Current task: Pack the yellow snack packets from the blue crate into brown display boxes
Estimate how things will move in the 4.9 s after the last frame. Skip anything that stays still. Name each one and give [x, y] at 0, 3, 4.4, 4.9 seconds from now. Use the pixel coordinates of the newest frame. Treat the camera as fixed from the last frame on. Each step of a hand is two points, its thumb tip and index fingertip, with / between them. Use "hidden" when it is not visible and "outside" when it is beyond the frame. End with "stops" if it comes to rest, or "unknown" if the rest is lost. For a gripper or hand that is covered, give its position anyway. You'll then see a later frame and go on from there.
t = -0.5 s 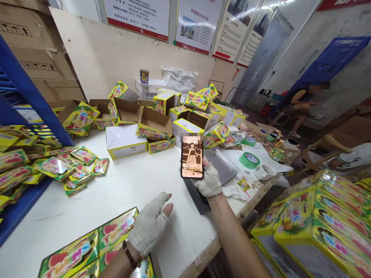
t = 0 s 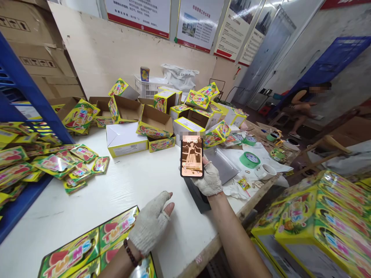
black smartphone: [191, 156] [254, 194] stops
right hand: [201, 155]/[194, 151] [208, 162]/[209, 161] unknown

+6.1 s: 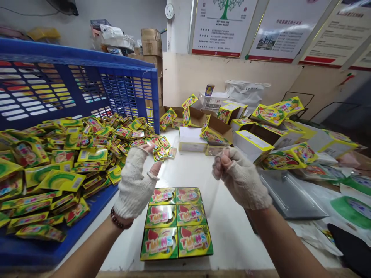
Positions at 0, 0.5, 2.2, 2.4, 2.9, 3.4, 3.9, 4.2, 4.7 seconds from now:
clear plastic sheet: [183, 181] [197, 208] [175, 215] [176, 234] [175, 214] [171, 219] [175, 218] [177, 230] [181, 234]
left hand: [164, 164]/[155, 148] [198, 197]/[194, 172] [183, 234]/[193, 235] [190, 257]/[192, 243] [167, 181]/[165, 181] [160, 189]/[158, 178] [155, 185]/[155, 189] [155, 195]/[155, 195] [203, 209]/[205, 203]
right hand: [219, 157]/[221, 164] [197, 185]/[194, 188] unknown

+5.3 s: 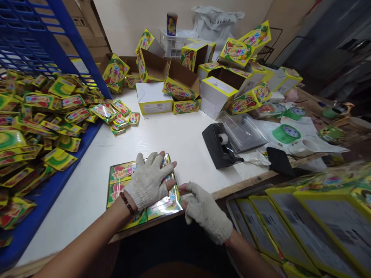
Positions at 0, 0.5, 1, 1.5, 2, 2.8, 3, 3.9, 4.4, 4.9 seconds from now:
display box filled with snack packets: [144, 192] [144, 192] [144, 192] [144, 192] [144, 192] [144, 192] [144, 192] [157, 162] [157, 160] [157, 164]
clear plastic sheet: [146, 192] [145, 191] [145, 191] [145, 192] [146, 193] [145, 193] [146, 192] [156, 160] [155, 158] [157, 162]
left hand: [173, 180]/[175, 164] [175, 178]/[173, 161] [176, 178]/[173, 160] [175, 177]/[173, 160] [168, 167]/[173, 161] [174, 177]/[174, 160] [174, 177]/[174, 160] [159, 190]/[171, 179] [155, 187]/[167, 181] [149, 194]/[159, 190]
right hand: [181, 202]/[178, 192] [184, 199]/[181, 194] [235, 152]/[233, 157] [243, 169]/[242, 175] [231, 172]/[237, 179] [174, 180]/[182, 179] [172, 180]/[178, 179] [234, 153]/[236, 157] [237, 171]/[239, 178] [189, 190]/[193, 198]

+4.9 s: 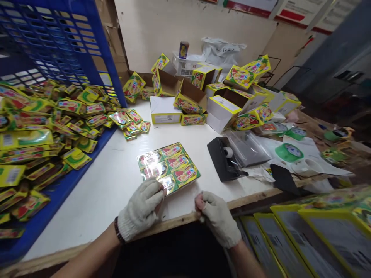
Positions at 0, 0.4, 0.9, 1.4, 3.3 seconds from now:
left hand: [158, 198]/[168, 195] [170, 205]/[174, 191] [172, 191]/[172, 189] [151, 183]/[148, 165] [157, 201]/[165, 195]
right hand: [197, 198]/[200, 206] [173, 195]/[177, 205] [188, 176]/[186, 190] [168, 190]/[165, 171] [220, 191]/[223, 202]

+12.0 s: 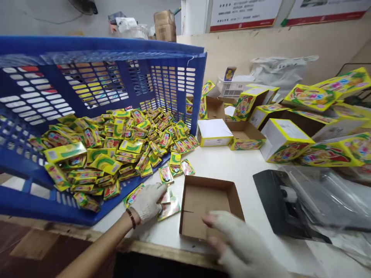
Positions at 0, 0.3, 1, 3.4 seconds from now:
empty brown display box: [210, 210] [220, 207] [217, 205] [217, 205]
bunch of yellow snack packets: [164, 196] [147, 198] [173, 238] [159, 214]
yellow snack packet: hidden [164, 195] [164, 195] [140, 198]
left hand: [163, 203]/[167, 190] [159, 201]/[149, 187] [160, 222]/[162, 208] [138, 205]/[139, 200]
right hand: [210, 243]/[199, 221] [205, 248]/[191, 232] [186, 240]/[179, 234] [164, 215]/[168, 204]

